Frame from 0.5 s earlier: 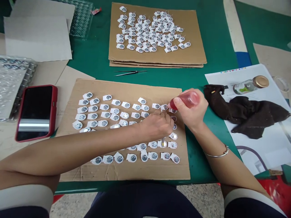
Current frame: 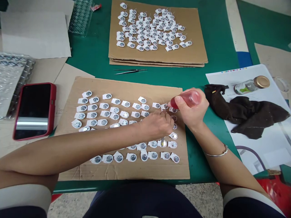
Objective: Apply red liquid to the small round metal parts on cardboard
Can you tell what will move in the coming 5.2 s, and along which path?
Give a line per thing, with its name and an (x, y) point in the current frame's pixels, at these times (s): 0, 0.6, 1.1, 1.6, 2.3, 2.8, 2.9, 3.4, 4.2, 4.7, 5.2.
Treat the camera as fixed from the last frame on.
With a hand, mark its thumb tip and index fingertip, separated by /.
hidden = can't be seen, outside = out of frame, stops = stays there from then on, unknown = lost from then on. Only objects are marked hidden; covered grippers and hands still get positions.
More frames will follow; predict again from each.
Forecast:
red liquid squeeze bottle: (186, 100) (187, 98) (188, 98) (193, 97) (194, 104) (192, 104) (193, 104) (192, 106) (191, 108) stops
thin metal tool with yellow end: (165, 130) (164, 130) (165, 130) (163, 127) (157, 119) (156, 120) (156, 120) (156, 120) (156, 116) (157, 115) (154, 110)
left hand: (166, 119)/(165, 122) (165, 119)/(164, 121) (164, 119)/(164, 121) (160, 117)/(163, 120) (156, 115)/(162, 116) (155, 115)/(160, 117) (154, 116)/(159, 117) (155, 116)/(161, 117) (159, 113)/(162, 116) (160, 113)/(163, 116) (162, 111)/(164, 113)
right hand: (175, 98)/(183, 96) (176, 96)/(184, 95) (177, 96)/(186, 95) (181, 94)/(190, 93) (183, 102)/(190, 101) (181, 102)/(189, 100) (181, 102)/(188, 100) (179, 105)/(188, 101) (179, 106)/(188, 104) stops

